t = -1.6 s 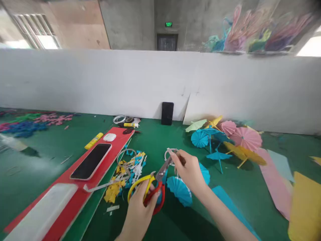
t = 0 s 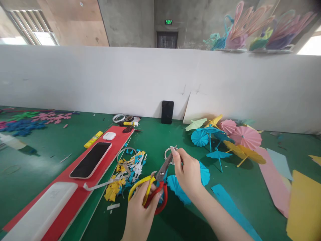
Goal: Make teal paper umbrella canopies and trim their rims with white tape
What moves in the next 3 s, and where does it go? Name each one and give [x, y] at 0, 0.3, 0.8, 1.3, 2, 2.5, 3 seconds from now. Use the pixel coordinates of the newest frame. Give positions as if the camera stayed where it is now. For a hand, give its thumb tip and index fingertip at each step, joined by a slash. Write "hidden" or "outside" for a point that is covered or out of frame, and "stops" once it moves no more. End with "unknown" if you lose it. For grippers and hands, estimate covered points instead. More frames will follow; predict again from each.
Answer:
scissors with yellow and red handles: [157, 179] [164, 174] [176, 157] [188, 156] stops
small piece of white tape: [173, 148] [174, 135] [213, 123] [212, 122] [209, 124] [213, 124] [214, 121]
left hand: [159, 189]/[157, 187] [163, 189]/[160, 175] [172, 171]/[170, 157] [181, 172]/[177, 159] stops
right hand: [173, 151]/[174, 164] [175, 139]/[175, 153] [210, 128]/[192, 140] [214, 127]/[206, 145] [211, 130]/[201, 141] [215, 129]/[203, 143] [212, 130]/[209, 147]

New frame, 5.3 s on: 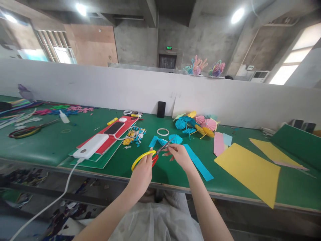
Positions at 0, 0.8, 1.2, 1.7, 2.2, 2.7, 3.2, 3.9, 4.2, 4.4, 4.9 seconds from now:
scissors with yellow and red handles: [155, 153] [136, 150] [135, 154] stops
small piece of white tape: hidden [170, 171] [178, 170] [178, 169] [172, 177] [171, 178] [171, 176] [180, 186] [181, 187] [181, 191] [182, 193]
left hand: [147, 163]/[155, 153] [138, 155]/[136, 152] [145, 146]/[143, 143] [166, 170]/[165, 185] [166, 180]/[169, 192] [170, 184]/[167, 193] [166, 182]/[166, 188] [167, 195]/[173, 190] [169, 192]/[180, 189] [170, 195]/[179, 198] [170, 193]/[174, 205]

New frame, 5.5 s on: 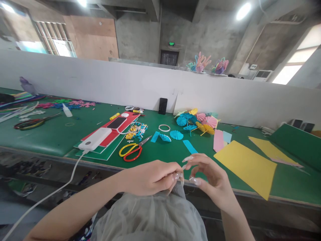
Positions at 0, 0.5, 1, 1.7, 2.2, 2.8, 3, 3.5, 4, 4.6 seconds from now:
teal pleated paper canopy: [165, 138] [165, 138] [164, 136] [170, 172] [172, 191] [176, 205] [173, 204] [169, 206] [170, 216] [184, 233]
small piece of white tape: [194, 180] [182, 141] [188, 150] [203, 176] [182, 161] [181, 165] [183, 166] [183, 166] [188, 163] [185, 161]
left hand: [175, 177]/[182, 186] [162, 138]/[162, 137] [159, 133]/[159, 131] [160, 165]/[165, 168] [163, 171]/[165, 180] [165, 180]/[166, 191] [163, 178]/[165, 189] [161, 175]/[166, 185] [161, 172]/[174, 171] [171, 189]/[169, 173]
right hand: [193, 177]/[190, 163] [178, 143]/[176, 141] [166, 139]/[164, 136] [201, 177]/[187, 167] [180, 162]/[167, 173] [179, 166]/[167, 183] [181, 165]/[169, 181] [181, 167]/[168, 187] [185, 163]/[166, 190] [182, 164]/[169, 199]

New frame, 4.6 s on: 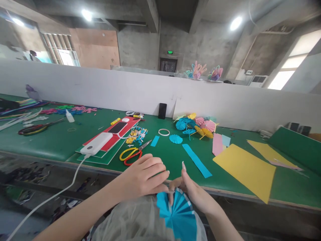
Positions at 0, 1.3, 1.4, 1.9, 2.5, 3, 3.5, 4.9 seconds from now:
teal pleated paper canopy: [177, 214] [183, 219] [183, 219] [174, 208] [170, 209] [167, 208] [167, 203] [168, 213]
small piece of white tape: [183, 163] [163, 184] [163, 184] [167, 169] [171, 171] [174, 171] hidden hidden
left hand: [169, 189]/[168, 174] [167, 192]/[164, 169] [167, 192]/[163, 169] [161, 169]/[158, 179] [161, 188]/[162, 194] [159, 188]/[160, 196] [164, 180]/[164, 188] [159, 190]/[160, 199]
right hand: [180, 166]/[168, 200] [166, 185]/[177, 219] [166, 184]/[176, 217] [170, 173]/[175, 197] [170, 173]/[170, 197] [171, 174]/[167, 197] [179, 183]/[171, 200] [173, 221]/[171, 211]

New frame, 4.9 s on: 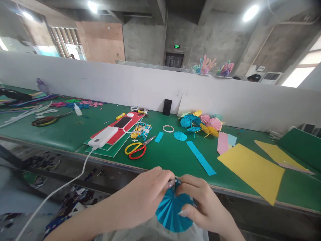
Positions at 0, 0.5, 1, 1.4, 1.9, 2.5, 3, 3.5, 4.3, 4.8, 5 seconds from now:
left hand: [164, 184]/[166, 193] [162, 185]/[165, 192] [163, 184]/[165, 192] [163, 185]/[165, 193] [163, 185]/[166, 193] [163, 186]/[167, 192] [168, 184]/[167, 195] [171, 174]/[167, 185] [172, 173]/[172, 184] stops
right hand: [181, 215]/[177, 205] [181, 216]/[176, 204] [179, 213]/[176, 204] [178, 213]/[176, 203] [175, 215]/[175, 204] [173, 212]/[177, 203] [177, 222]/[178, 206] [186, 200]/[180, 202] [187, 195]/[175, 196] [185, 201]/[176, 198] [184, 201]/[177, 198]

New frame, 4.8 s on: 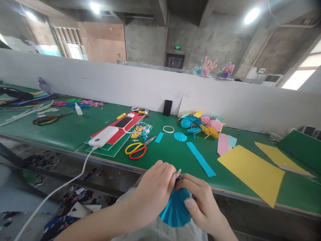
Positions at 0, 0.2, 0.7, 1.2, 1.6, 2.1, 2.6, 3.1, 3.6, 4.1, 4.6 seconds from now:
teal pleated paper canopy: [177, 205] [177, 205] [177, 206] [177, 209] [176, 197] [175, 198] [184, 171] [186, 169] [184, 167] [179, 184] [175, 192]
small piece of white tape: hidden hidden hidden hidden [206, 216] [189, 191] [178, 176] [176, 183] [177, 183] [180, 166] [176, 169]
left hand: [173, 173]/[172, 185] [174, 173]/[173, 184] [175, 173]/[173, 185] [174, 174]/[172, 183] [173, 165]/[174, 161] [171, 163]/[173, 170] [169, 172]/[171, 193] [171, 182]/[170, 197] [172, 181]/[171, 193] [171, 168]/[180, 169] [168, 170]/[178, 175]
right hand: [185, 202]/[176, 199] [184, 202]/[177, 199] [187, 212]/[178, 201] [199, 230]/[178, 201] [208, 224]/[178, 198] [193, 188]/[177, 192] [181, 172]/[183, 168] [179, 185]/[187, 167] [180, 181]/[184, 165] [177, 186]/[178, 178] [176, 183]/[178, 187]

